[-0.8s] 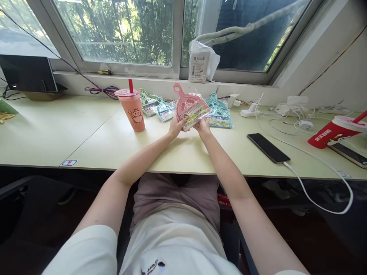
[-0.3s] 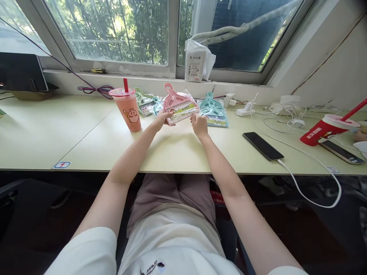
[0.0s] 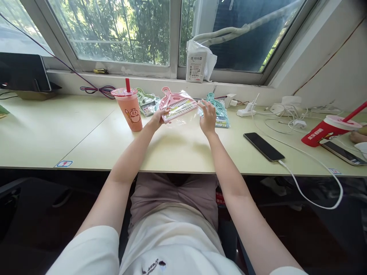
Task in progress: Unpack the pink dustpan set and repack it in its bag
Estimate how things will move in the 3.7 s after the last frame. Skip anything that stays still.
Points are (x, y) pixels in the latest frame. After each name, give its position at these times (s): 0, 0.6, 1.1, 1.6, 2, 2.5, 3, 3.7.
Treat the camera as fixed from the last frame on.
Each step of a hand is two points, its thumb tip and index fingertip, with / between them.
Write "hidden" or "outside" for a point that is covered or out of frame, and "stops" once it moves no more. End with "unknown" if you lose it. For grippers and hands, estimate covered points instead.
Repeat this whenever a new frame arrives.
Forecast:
pink dustpan and brush set in clear bag: (178, 105) (186, 113) (187, 111) (186, 112) (188, 108) (187, 108) (189, 108) (218, 112)
left hand: (169, 112)/(170, 110) (180, 124)/(179, 121) (181, 123)/(180, 119) (180, 122)/(180, 119) (181, 112)/(179, 112) (175, 112)/(175, 110) (181, 114)/(178, 112) (205, 122)/(204, 125)
right hand: (200, 113)/(195, 105) (199, 111)/(199, 113) (200, 110)/(200, 111) (196, 113)/(197, 114) (199, 113)/(200, 113) (192, 113)/(197, 113) (194, 113)/(198, 112) (227, 120)/(230, 121)

